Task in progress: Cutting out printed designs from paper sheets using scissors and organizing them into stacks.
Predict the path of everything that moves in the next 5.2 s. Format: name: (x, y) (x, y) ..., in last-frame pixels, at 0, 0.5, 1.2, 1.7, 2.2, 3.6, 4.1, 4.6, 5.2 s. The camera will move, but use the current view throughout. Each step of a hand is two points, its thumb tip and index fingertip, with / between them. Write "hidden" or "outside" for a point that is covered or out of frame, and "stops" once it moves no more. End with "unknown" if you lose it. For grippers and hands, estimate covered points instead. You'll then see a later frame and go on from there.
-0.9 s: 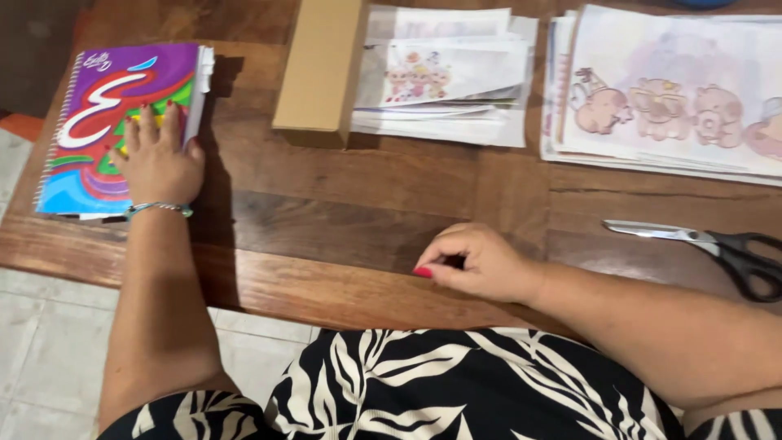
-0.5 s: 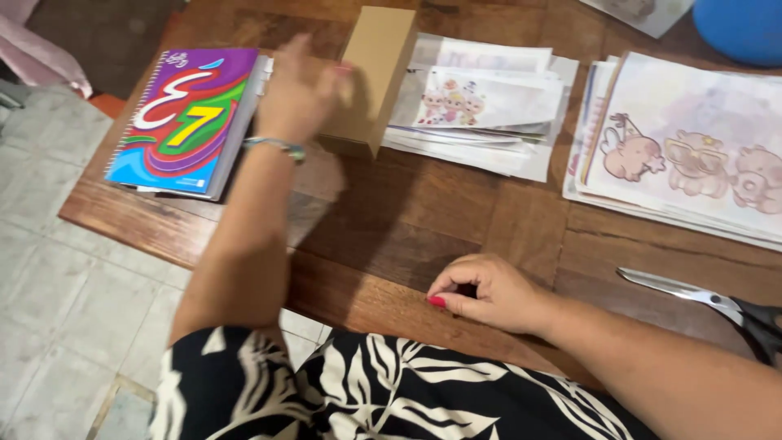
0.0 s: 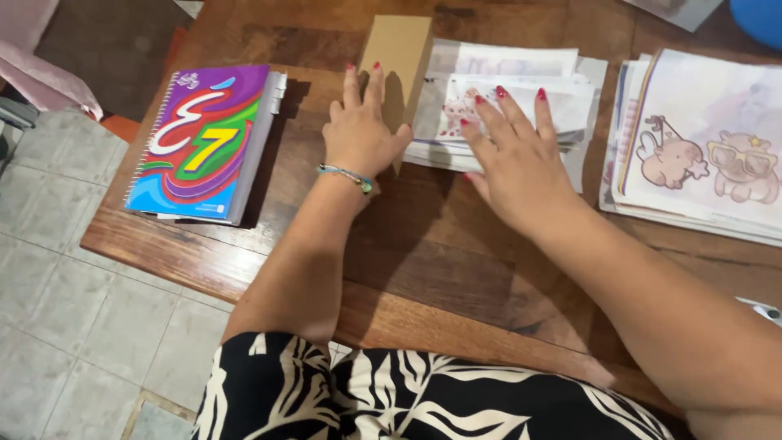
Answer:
brown cardboard box: (391, 83) (392, 83) (390, 81) (318, 77) (318, 75) (312, 81) stops
left hand: (406, 129)/(376, 67) (405, 128)/(380, 78) (398, 119)/(382, 77) (328, 107)/(298, 56) (333, 113)/(304, 71) (458, 141)/(462, 119) (490, 58)/(472, 55) (498, 69)/(473, 65) (499, 69)/(472, 68)
right hand: (464, 176)/(464, 124) (459, 179)/(464, 140) (496, 172)/(477, 141) (500, 171)/(479, 141) (500, 171)/(478, 141) (486, 166)/(479, 149) (494, 173)/(480, 148) (496, 170)/(478, 144) (579, 66)/(583, 48)

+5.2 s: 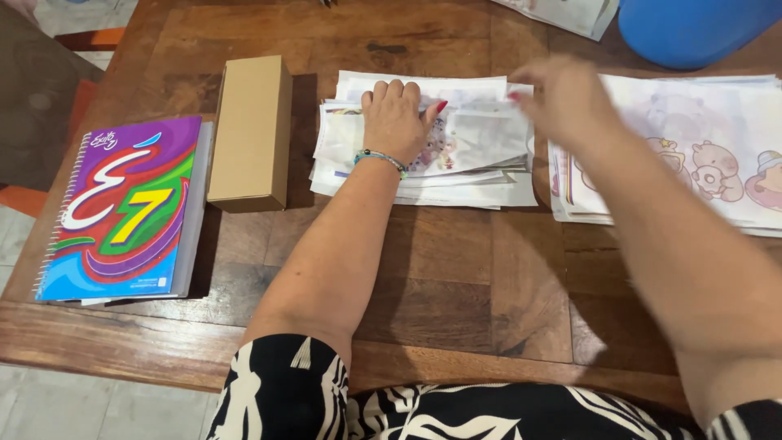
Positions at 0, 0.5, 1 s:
paper strip with printed cartoon animals: (562, 12) (575, 13) (470, 17)
left hand: (438, 104)/(412, 104) (437, 110)/(413, 98) (406, 80)/(412, 99)
right hand: (513, 98)/(513, 81) (555, 33)/(548, 16) (550, 58)/(527, 25)

